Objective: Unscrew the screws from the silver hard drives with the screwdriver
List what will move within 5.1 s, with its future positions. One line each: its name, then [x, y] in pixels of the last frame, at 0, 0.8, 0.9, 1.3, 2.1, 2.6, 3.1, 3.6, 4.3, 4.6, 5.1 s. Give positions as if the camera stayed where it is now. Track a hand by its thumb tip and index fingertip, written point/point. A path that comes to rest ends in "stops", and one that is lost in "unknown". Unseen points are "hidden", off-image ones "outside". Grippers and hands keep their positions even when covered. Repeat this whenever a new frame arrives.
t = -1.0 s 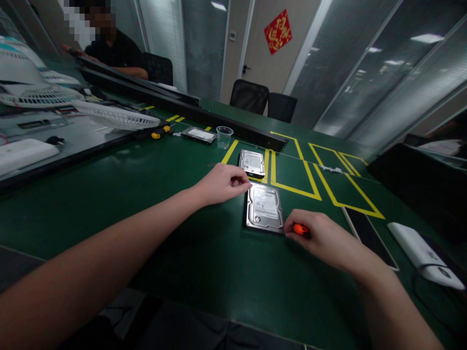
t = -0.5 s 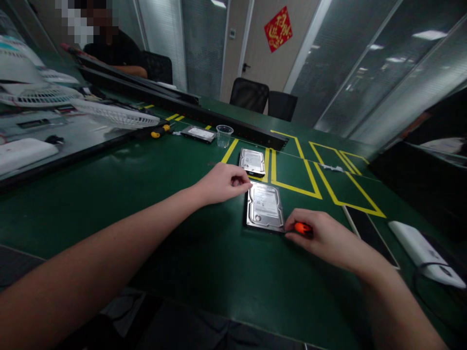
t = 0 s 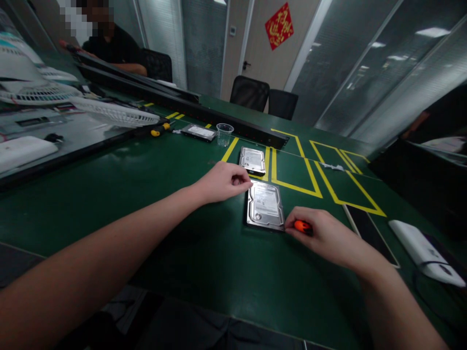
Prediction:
orange and black screwdriver: [301, 227] [301, 227] [301, 227] [300, 228] [301, 227] [300, 228] [359, 200] [341, 201] [329, 204] stops
left hand: [251, 185]/[247, 188] [251, 185]/[247, 188] [251, 185]/[247, 188] [252, 185]/[247, 188] [251, 186]/[248, 188] [252, 186]/[247, 189] [250, 219]/[258, 188] [245, 230]/[258, 189] stops
right hand: [289, 230]/[286, 232] [290, 231]/[287, 234] [290, 231]/[288, 234] [290, 233]/[288, 235] [290, 233]/[285, 234] [290, 233]/[285, 235] [389, 189]/[348, 188] [372, 181]/[346, 199] [353, 181]/[332, 202] [353, 181]/[332, 202] [349, 179]/[327, 197]

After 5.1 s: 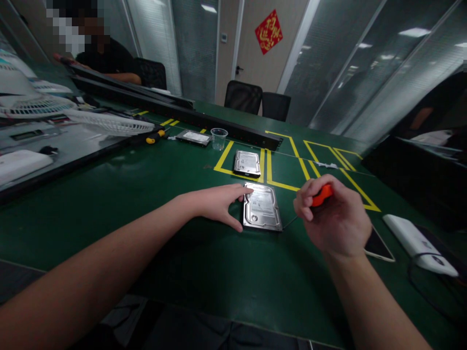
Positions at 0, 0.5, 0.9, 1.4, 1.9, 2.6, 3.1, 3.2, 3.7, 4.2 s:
right hand: [336, 178]/[317, 196] [332, 180]/[309, 192] [331, 178]/[310, 188] [334, 178]/[313, 192] [332, 178]/[316, 190] [323, 182]/[313, 191] [334, 179]/[311, 195] [326, 181]/[314, 193] [328, 178]/[312, 191] [327, 181]/[313, 194]

